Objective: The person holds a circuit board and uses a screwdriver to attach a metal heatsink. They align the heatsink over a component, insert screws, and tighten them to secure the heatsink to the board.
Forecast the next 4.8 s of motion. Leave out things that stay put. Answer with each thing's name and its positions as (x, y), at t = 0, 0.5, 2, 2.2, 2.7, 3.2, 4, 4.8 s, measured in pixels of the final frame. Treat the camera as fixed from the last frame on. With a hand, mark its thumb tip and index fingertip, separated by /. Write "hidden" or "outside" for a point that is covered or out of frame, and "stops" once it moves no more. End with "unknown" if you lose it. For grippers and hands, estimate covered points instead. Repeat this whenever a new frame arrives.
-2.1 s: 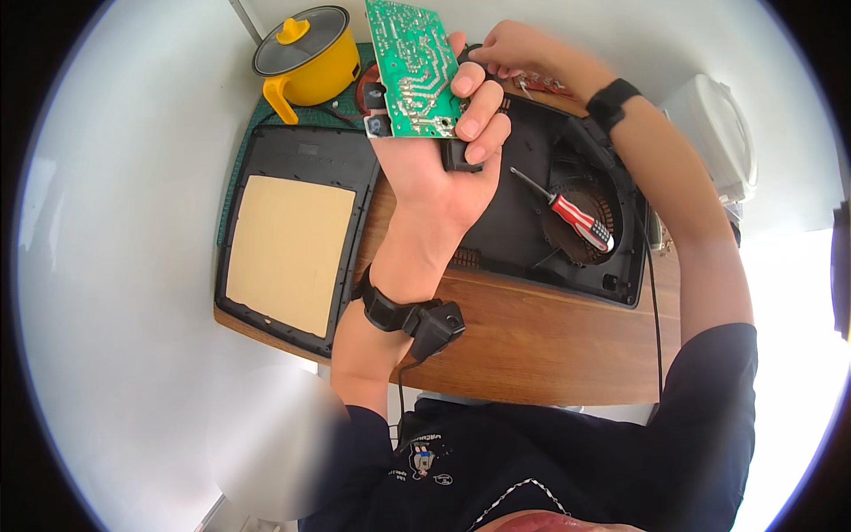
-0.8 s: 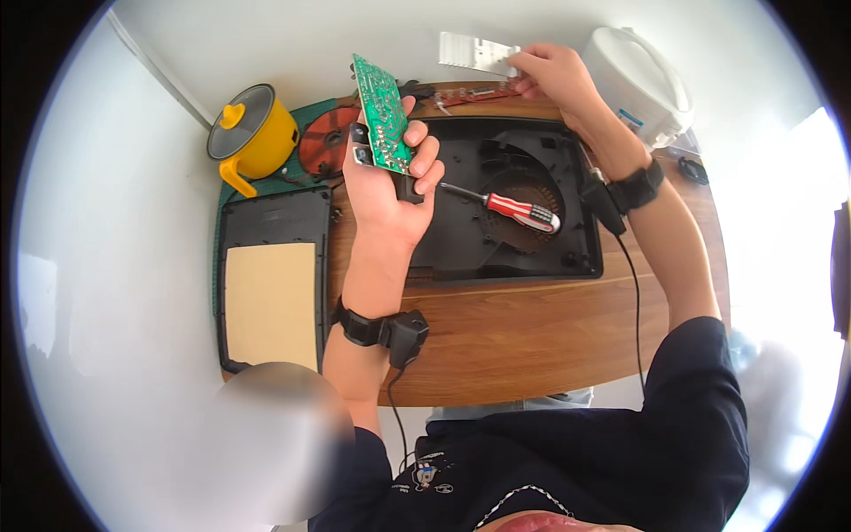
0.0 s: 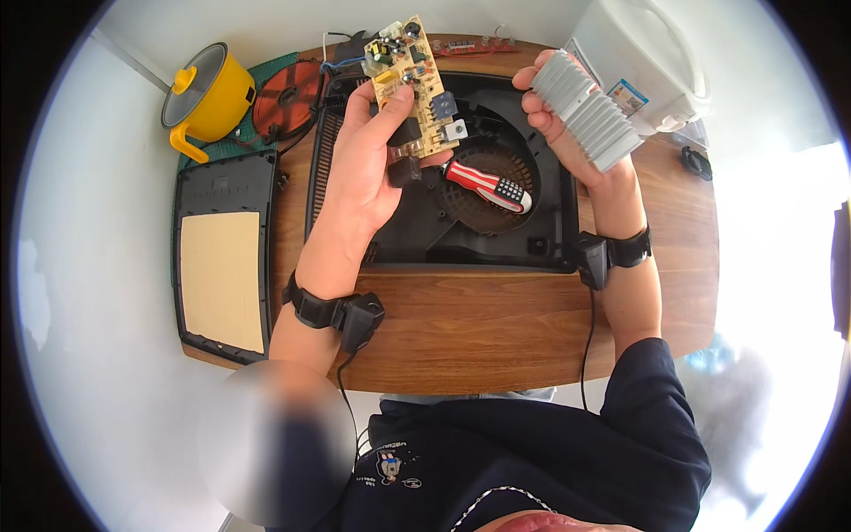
green and tan circuit board: (411, 90) (416, 98) (430, 106) stops
finned aluminium heatsink: (585, 110) (530, 133) (518, 127) (519, 127) (526, 142) (504, 139) (492, 145) (492, 143)
left hand: (397, 84)/(406, 81) (418, 99)/(406, 86) (439, 114)/(417, 96) (436, 114)/(418, 96) (438, 114)/(420, 97) (438, 114)/(416, 96) (465, 133)/(410, 90) (461, 132)/(410, 88)
right hand: (571, 74)/(542, 55) (523, 86)/(507, 83) (528, 81)/(512, 79) (532, 80)/(504, 78) (518, 80)/(484, 97) (498, 106)/(480, 90) (477, 123)/(482, 97) (496, 104)/(480, 98)

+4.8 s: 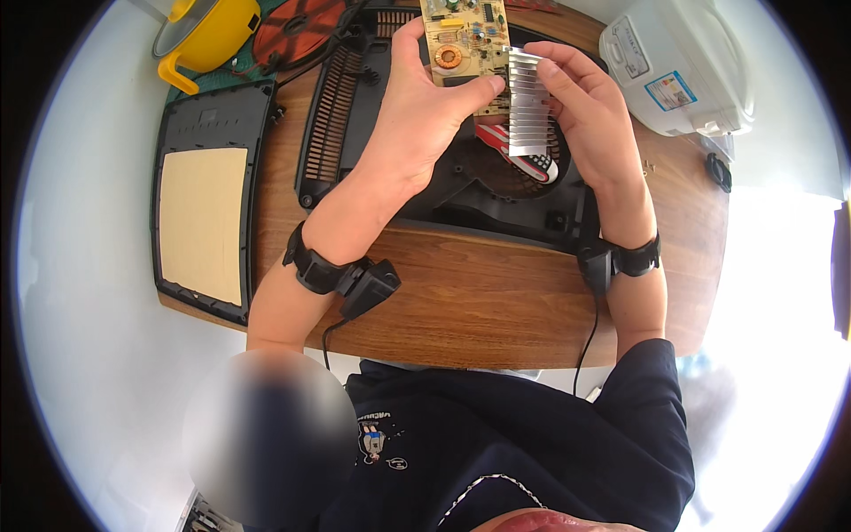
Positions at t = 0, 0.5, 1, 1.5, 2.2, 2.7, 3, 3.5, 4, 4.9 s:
finned aluminium heatsink: (529, 102) (585, 106) (567, 109) (536, 109) (529, 105) (528, 105) (526, 105) (528, 105) (528, 107) (519, 113)
right hand: (543, 62)/(523, 52) (579, 66)/(549, 43) (574, 57)/(542, 48) (551, 60)/(531, 55) (540, 63)/(527, 54) (533, 69)/(527, 52) (532, 70)/(526, 53) (533, 71)/(531, 52) (533, 68)/(533, 54) (554, 64)/(535, 51)

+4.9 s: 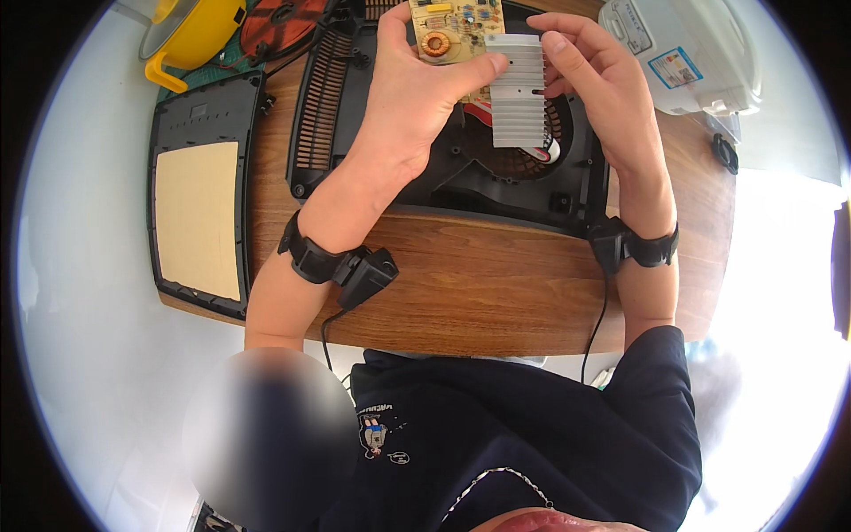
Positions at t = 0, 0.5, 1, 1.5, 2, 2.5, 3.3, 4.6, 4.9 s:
green and tan circuit board: (459, 33) (455, 33) (443, 28) (431, 24) outside outside outside outside outside
finned aluminium heatsink: (516, 90) (517, 88) (511, 77) (501, 69) (495, 44) (482, 34) (484, 48) (487, 58) (490, 59)
stars-and-stripes screwdriver: (508, 130) (508, 130) (508, 130) (508, 130) (498, 117) (707, 87) (531, 54) (462, 40) (466, 39)
left hand: (497, 56)/(446, 13) (495, 55)/(457, 18) (487, 45)/(450, 12) (474, 36)/(440, 6) (471, 14)/outside (460, 13)/outside (470, 26)/outside (477, 32)/(425, 2) (480, 33)/(430, 4)
right hand: (551, 38)/(530, 27) (557, 45)/(537, 27) (546, 49)/(527, 33) (563, 78)/(562, 71) (526, 139)/(533, 107) (717, 115)/(732, 88) (615, 96)/(609, 53) (583, 75)/outside (587, 77)/outside

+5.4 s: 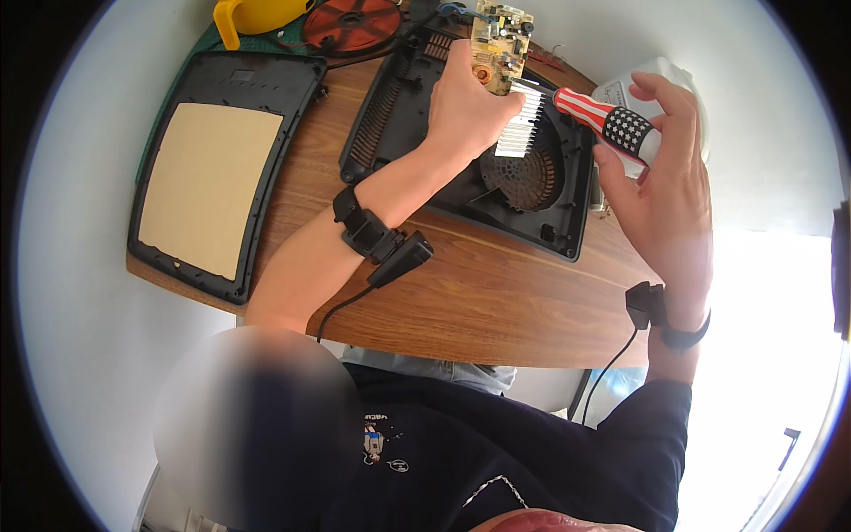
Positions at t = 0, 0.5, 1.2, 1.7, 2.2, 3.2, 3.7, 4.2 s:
finned aluminium heatsink: (519, 118) (519, 121) (519, 120) (517, 117) (509, 106) (530, 116) (548, 122) (552, 128)
stars-and-stripes screwdriver: (594, 116) (593, 117) (602, 122) (608, 129) (597, 128) (687, 134) (602, 151) (602, 152)
left hand: (520, 97)/(488, 64) (520, 99)/(488, 68) (520, 98)/(486, 66) (520, 95)/(488, 59) (509, 87)/(480, 55) (533, 95)/(499, 59) (553, 108)/(510, 60) (556, 125)/(516, 65)
right hand: (602, 128)/(635, 82) (597, 132)/(628, 90) (599, 144)/(629, 114) (605, 151)/(630, 120) (592, 143)/(617, 122) (688, 148)/(653, 121) (561, 150)/(561, 134) (565, 150)/(562, 135)

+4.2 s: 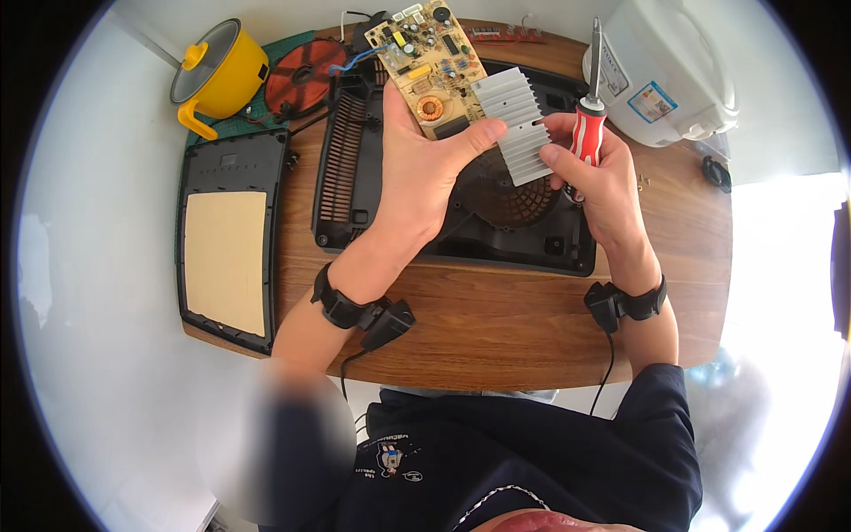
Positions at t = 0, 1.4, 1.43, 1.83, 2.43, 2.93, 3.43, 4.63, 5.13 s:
green and tan circuit board: (433, 76) (353, 62) (351, 63) (362, 71) (388, 76) (424, 84) (437, 70) (438, 72) (443, 76)
finned aluminium heatsink: (516, 126) (347, 187) (345, 190) (354, 201) (379, 204) (430, 194) (463, 184) (491, 130) (489, 131)
stars-and-stripes screwdriver: (588, 136) (593, 161) (590, 161) (576, 166) (562, 172) (566, 167) (570, 165) (583, 147) (583, 141)
left hand: (507, 126)/(446, 70) (371, 79)/(402, 31) (369, 81)/(400, 34) (363, 85)/(406, 44) (373, 77)/(427, 38) (385, 144)/(442, 44) (421, 156)/(450, 56) (487, 124)/(442, 81) (486, 124)/(440, 83)
right hand: (541, 148)/(540, 127) (558, 168)/(531, 150) (555, 169)/(528, 152) (538, 175)/(520, 162) (524, 183)/(509, 170) (529, 180)/(516, 165) (537, 177)/(526, 161) (595, 167)/(604, 137) (593, 165)/(599, 128)

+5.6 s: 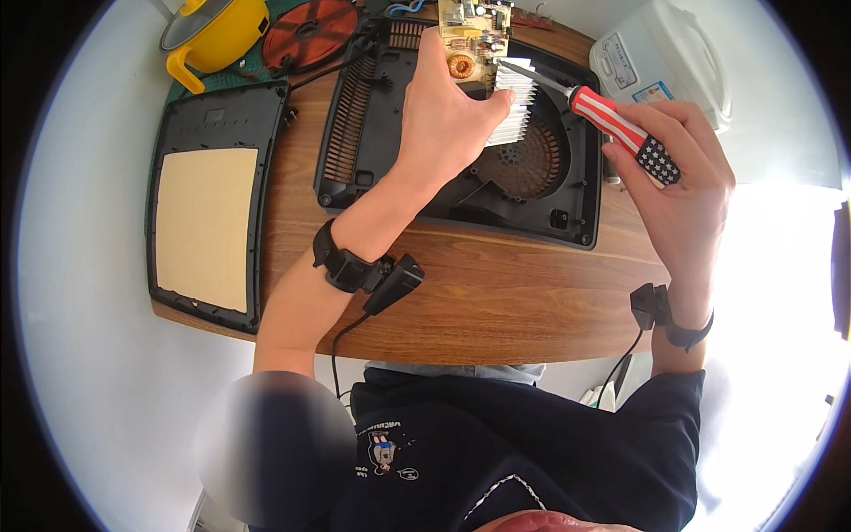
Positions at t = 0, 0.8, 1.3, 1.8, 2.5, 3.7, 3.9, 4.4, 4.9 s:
stars-and-stripes screwdriver: (613, 125) (611, 127) (599, 121) (604, 114) (605, 107) (596, 121) (603, 105) (605, 112) (605, 113)
right hand: (617, 147)/(628, 112) (612, 145)/(627, 116) (604, 147)/(638, 107) (611, 145)/(638, 108) (622, 128)/(645, 73) (602, 141)/(621, 81) (621, 129)/(634, 90) (621, 146)/(628, 92) (616, 145)/(627, 97)

